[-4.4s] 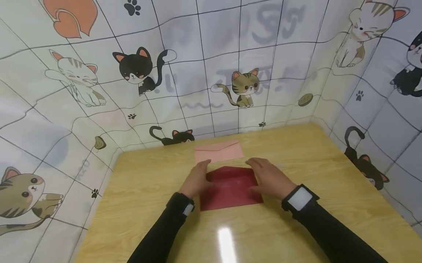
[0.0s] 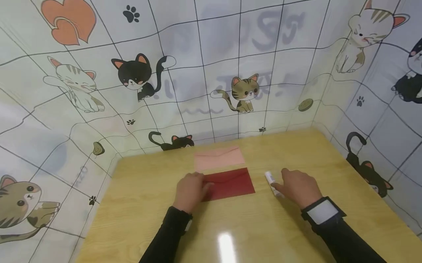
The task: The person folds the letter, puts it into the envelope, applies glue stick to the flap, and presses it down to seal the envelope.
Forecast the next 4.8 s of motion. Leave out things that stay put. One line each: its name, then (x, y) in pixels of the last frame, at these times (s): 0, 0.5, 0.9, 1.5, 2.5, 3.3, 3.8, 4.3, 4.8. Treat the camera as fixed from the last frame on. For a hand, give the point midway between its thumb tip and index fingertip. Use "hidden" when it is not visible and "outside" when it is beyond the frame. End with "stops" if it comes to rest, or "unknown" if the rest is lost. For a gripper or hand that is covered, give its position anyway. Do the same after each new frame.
white glue stick: (273, 183) (265, 179) (223, 165) (221, 170) (220, 170) (221, 172) (228, 174) (230, 176) (230, 177)
clear plastic glue cap: (281, 176) (281, 176) (281, 176) (281, 176) (281, 176) (262, 172) (237, 169) (237, 170) (236, 173)
left hand: (211, 188) (225, 185) (232, 166) (228, 170) (226, 171) (228, 174) (235, 176) stops
right hand: (279, 186) (270, 189) (232, 172) (230, 179) (260, 168) (264, 173) (242, 169) (240, 170) (240, 171)

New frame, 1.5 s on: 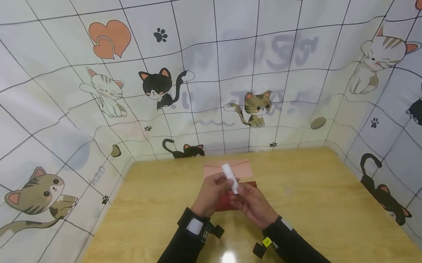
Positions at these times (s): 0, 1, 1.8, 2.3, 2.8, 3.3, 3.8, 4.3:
white glue stick: (231, 179) (229, 179) (230, 181) (237, 184) (239, 186) (239, 187) (240, 190) hidden
clear plastic glue cap: (289, 191) (289, 191) (271, 184) (247, 178) (247, 178) (245, 181) hidden hidden
left hand: (238, 180) (235, 181) (237, 183) (243, 186) (245, 187) (245, 188) (247, 190) unknown
right hand: (238, 189) (269, 181) (273, 186) (252, 180) (249, 180) (249, 182) (252, 188) unknown

